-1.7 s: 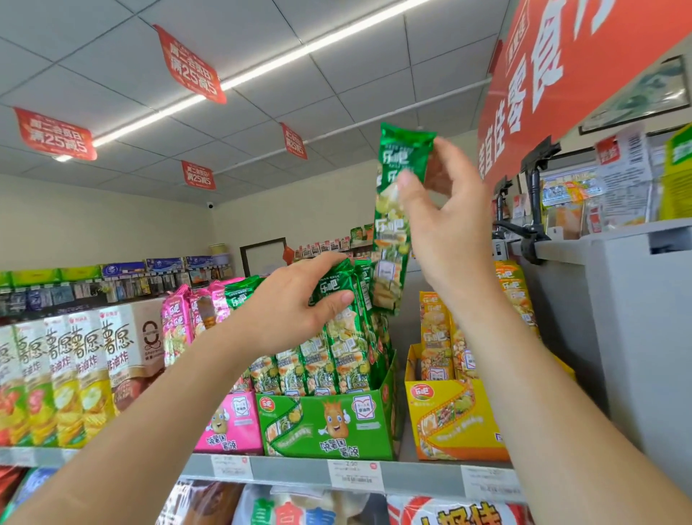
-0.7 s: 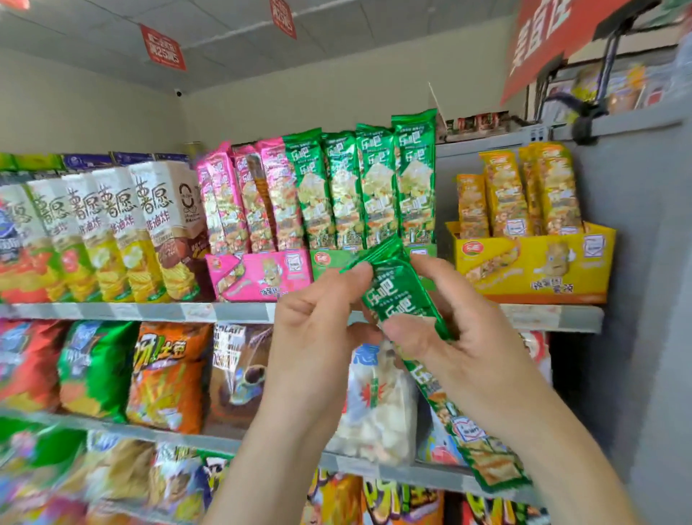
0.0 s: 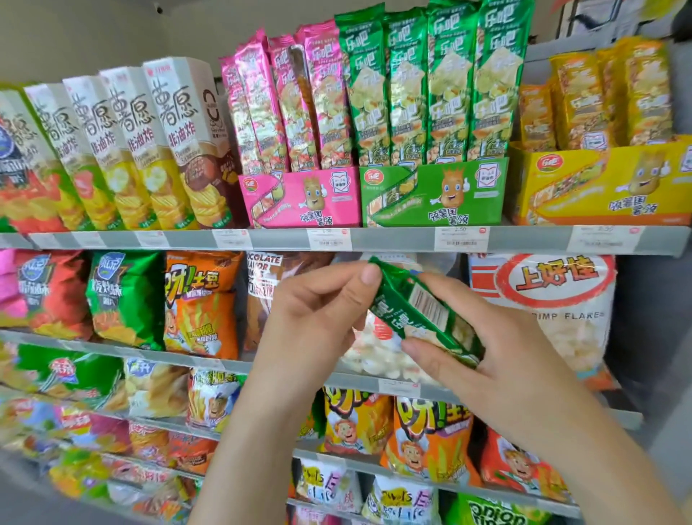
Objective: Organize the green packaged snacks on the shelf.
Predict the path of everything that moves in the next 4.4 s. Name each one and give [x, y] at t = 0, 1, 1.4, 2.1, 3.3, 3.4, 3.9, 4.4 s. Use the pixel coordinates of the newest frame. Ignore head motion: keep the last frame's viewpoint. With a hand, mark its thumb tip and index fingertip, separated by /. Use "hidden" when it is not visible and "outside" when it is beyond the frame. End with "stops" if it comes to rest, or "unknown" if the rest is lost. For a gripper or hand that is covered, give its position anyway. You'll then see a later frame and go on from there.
long green chip packet: [426, 312] [367, 328] [374, 326] [330, 277] [324, 276] [326, 268] [404, 212] [580, 110]
left hand: [376, 265]/[394, 287] [327, 252]/[322, 244] [385, 302]/[381, 292] [368, 283]/[359, 280] [360, 314]/[355, 290] [353, 279]/[358, 266] [404, 174]/[351, 150] [615, 91]/outside
right hand: [399, 347]/[397, 275] [401, 368]/[382, 352] [395, 358]/[377, 336] [383, 372]/[367, 355] [398, 361]/[413, 355] [392, 370]/[421, 348] [446, 355]/[469, 308] outside

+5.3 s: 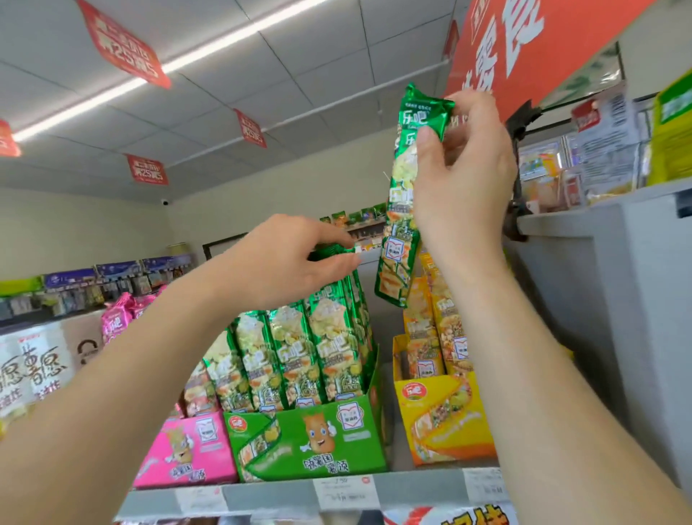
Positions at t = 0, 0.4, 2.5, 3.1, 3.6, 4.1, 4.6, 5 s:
long green chip packet: [404, 197] [361, 228] hidden hidden hidden hidden hidden hidden
long green chip packet: hidden hidden [413, 357] outside outside outside outside outside
left hand: [361, 257]/[359, 240] [346, 292]/[356, 245] [315, 279]/[342, 273] [260, 359]/[271, 440] [233, 457]/[249, 451] [162, 463]/[164, 482] outside/[255, 488] [165, 510]/[171, 483]
right hand: [424, 131]/[434, 109] [367, 161]/[370, 149] [437, 274]/[431, 241] [323, 454]/[324, 362] outside outside outside outside

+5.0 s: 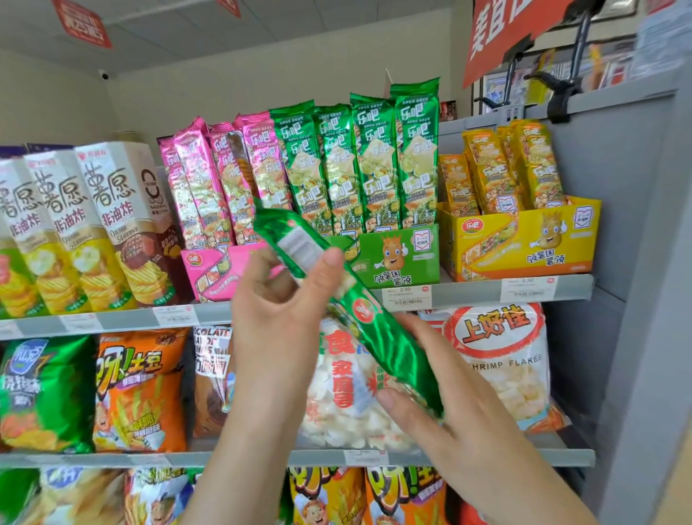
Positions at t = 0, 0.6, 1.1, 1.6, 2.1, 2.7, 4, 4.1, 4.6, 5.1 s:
long green chip packet: [355, 305] [341, 293] [395, 287] [489, 259] [421, 295] [449, 275] [481, 61] [468, 82] [419, 121] hidden
left hand: [342, 248]/[323, 246] [397, 317]/[376, 303] [419, 368]/[398, 340] [384, 407]/[382, 388] [421, 417]/[394, 413] [428, 387]/[395, 367] [439, 133]/[424, 98] [431, 133]/[423, 96] [465, 126]/[436, 97] [432, 145]/[427, 91]
right hand: [381, 388]/[386, 313] [372, 385]/[375, 326] [389, 309]/[384, 288] [500, 241]/[483, 245] [428, 301]/[431, 262] [431, 310]/[446, 254] [480, 42]/[511, 5] [465, 65]/[500, 33] [408, 124]/[401, 89] [425, 75]/[404, 102]

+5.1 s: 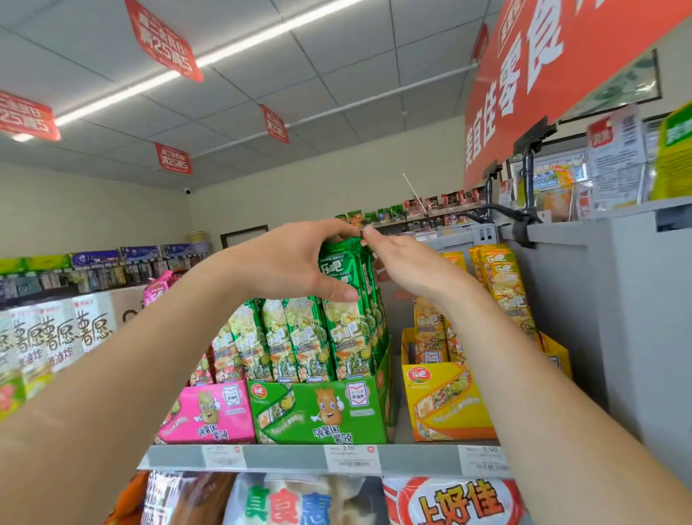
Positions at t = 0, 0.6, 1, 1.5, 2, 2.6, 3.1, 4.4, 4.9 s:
long green chip packet: [308, 336] [308, 336] [300, 321] [163, 295] [209, 517] outside outside [201, 454] [221, 442]
left hand: [361, 294]/[365, 237] [351, 300]/[339, 221] [314, 307]/[315, 256] [159, 205]/[118, 200] [168, 365]/[204, 370] [132, 403]/[194, 394] [149, 410]/[172, 399] [191, 459]/[224, 434] [224, 519]/[254, 495]
right hand: [363, 223]/[360, 238] [333, 261]/[364, 237] [333, 268]/[340, 224] [323, 280]/[329, 225] outside/[218, 497] outside outside outside outside

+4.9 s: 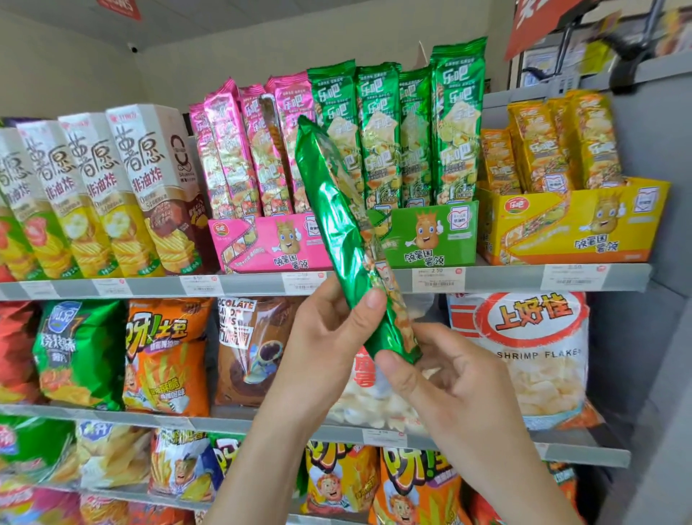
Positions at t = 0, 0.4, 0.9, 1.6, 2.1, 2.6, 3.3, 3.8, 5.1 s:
long green chip packet: [355, 240] [411, 262] [427, 235] [389, 222] [415, 206] outside [431, 134] [421, 126] [421, 126]
long green chip packet: [416, 139] [416, 139] [416, 139] [416, 139] [416, 139] hidden hidden hidden outside
left hand: [389, 290]/[390, 284] [426, 337]/[423, 291] [432, 367]/[429, 324] [402, 298]/[397, 242] [389, 74]/[381, 62] outside [432, 87]/[429, 69] [415, 22]/[412, 46] outside
right hand: [378, 360]/[380, 326] [401, 283]/[396, 266] [412, 264]/[428, 235] [417, 276]/[417, 229] [436, 274]/[428, 215] [439, 64]/outside [448, 90]/[442, 51] [423, 84]/[423, 66] [423, 79]/[421, 58]

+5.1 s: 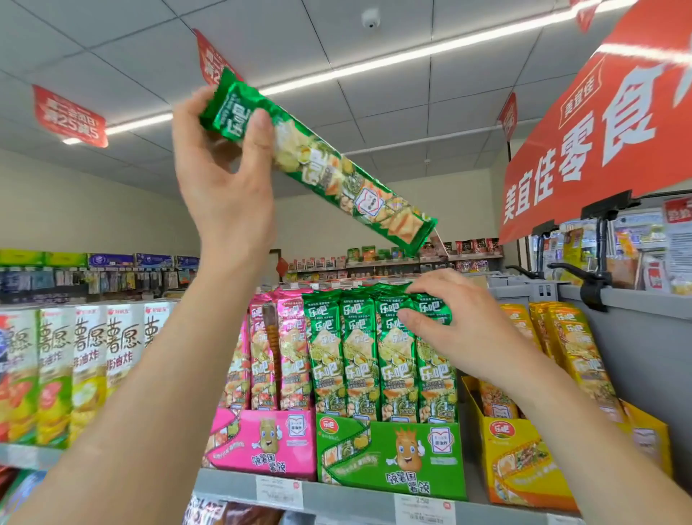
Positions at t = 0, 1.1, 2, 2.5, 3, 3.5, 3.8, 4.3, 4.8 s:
long green chip packet: [319, 165] outside outside outside outside outside outside outside outside
left hand: [261, 119]/[233, 103] [198, 397]/[249, 386] [300, 517]/[292, 502] outside outside outside outside outside outside
right hand: [396, 307]/[397, 285] outside outside outside/[329, 516] outside/[341, 502] [366, 506]/[364, 484] [379, 485]/[368, 469] outside/[380, 480] outside/[401, 484]

